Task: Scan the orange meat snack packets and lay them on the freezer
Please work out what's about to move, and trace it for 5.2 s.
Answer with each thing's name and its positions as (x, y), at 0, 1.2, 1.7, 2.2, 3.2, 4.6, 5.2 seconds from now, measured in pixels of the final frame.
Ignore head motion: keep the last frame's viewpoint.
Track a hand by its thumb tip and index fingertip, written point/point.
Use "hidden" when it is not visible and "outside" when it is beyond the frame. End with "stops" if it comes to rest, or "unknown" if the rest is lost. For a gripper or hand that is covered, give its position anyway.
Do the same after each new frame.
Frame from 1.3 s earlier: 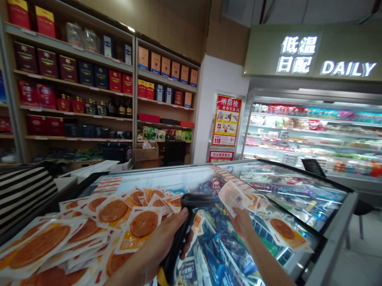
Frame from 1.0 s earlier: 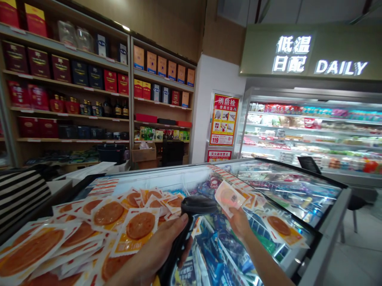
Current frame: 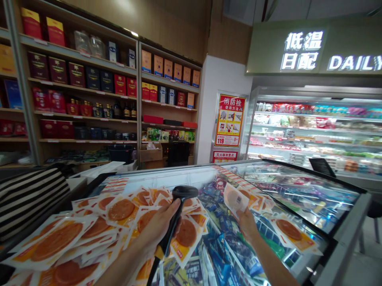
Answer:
black handheld barcode scanner: (178, 207) (161, 201) (190, 214) (189, 215) (179, 210) (193, 214) (158, 209)
orange meat snack packet: (235, 199) (195, 202) stops
orange meat snack packet: hidden (243, 195) (240, 196) (237, 197) (235, 197) (239, 196) (218, 199)
left hand: (180, 199)/(181, 215) (167, 193)/(165, 209) (191, 208)/(191, 234) (192, 210)/(193, 238) (181, 201)/(182, 219) (194, 209)/(195, 227) (165, 199)/(164, 216)
right hand: (237, 211)/(234, 200) (242, 205)/(241, 194) unknown

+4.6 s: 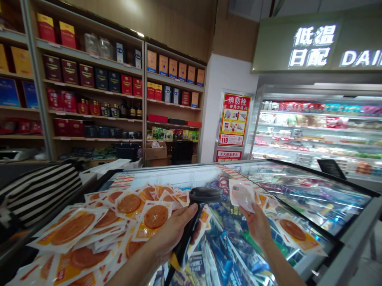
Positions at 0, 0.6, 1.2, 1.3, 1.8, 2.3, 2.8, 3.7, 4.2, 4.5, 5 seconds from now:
black handheld barcode scanner: (196, 209) (163, 203) (141, 203) (136, 203) (193, 198) (196, 200) (198, 201) (204, 207) (200, 205) (200, 205) (203, 207)
orange meat snack packet: (242, 194) (221, 196) (190, 195) stops
left hand: (198, 204)/(199, 221) (170, 194)/(169, 210) unknown
right hand: (254, 203)/(252, 199) (227, 202)/(223, 199) (204, 204)/(198, 194) (224, 199)/(219, 190) (247, 202)/(245, 201) (259, 201)/(257, 200) (260, 202)/(259, 200) (259, 203)/(259, 201) (259, 203)/(257, 201) stops

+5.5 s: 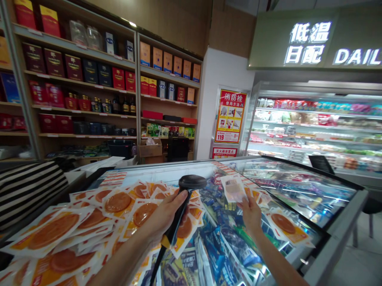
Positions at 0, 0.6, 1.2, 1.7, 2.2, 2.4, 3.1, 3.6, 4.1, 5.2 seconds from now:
black handheld barcode scanner: (184, 197) (127, 187) (231, 196) (292, 207) (277, 213) (269, 218) (290, 210) (293, 208) (293, 208) (270, 220)
orange meat snack packet: (233, 188) (184, 193) (175, 192) (175, 192) (175, 192) (175, 192) (175, 192) (175, 192) (175, 192) hidden
orange meat snack packet: hidden (244, 192) (244, 192) (244, 191) (223, 181) (216, 178) (168, 179) (156, 187) stops
orange meat snack packet: hidden hidden hidden (260, 192) (260, 192) (260, 192) (260, 192) (260, 192) (251, 191) (212, 173)
left hand: (189, 191)/(189, 205) (133, 179)/(133, 190) (232, 194)/(234, 190) (244, 201)/(243, 188) (215, 180)/(217, 183) (207, 177)/(210, 181) (160, 179)/(163, 182) (202, 177)/(200, 169) (257, 206)/(251, 192) (200, 167)/(202, 171)
right hand: (244, 197)/(241, 194) (194, 195)/(185, 190) (234, 190)/(226, 187) (292, 199)/(282, 205) (277, 203)/(267, 209) (270, 207)/(262, 214) (286, 200)/(280, 205) (290, 197)/(287, 204) (292, 199)/(285, 204) (268, 206)/(261, 214)

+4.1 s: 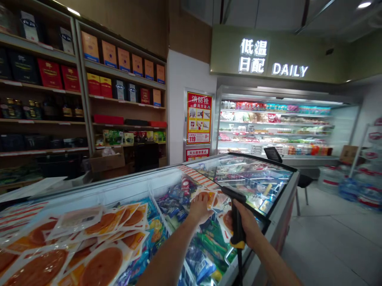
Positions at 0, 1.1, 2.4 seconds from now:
black handheld barcode scanner: (236, 210) (199, 239) (261, 222)
orange meat snack packet: (204, 197) (153, 189) (97, 222)
left hand: (212, 211)/(208, 197) (142, 182)/(145, 186) (228, 239)/(224, 225)
right hand: (235, 200)/(231, 206) (197, 223)/(194, 232) (256, 211)/(254, 215)

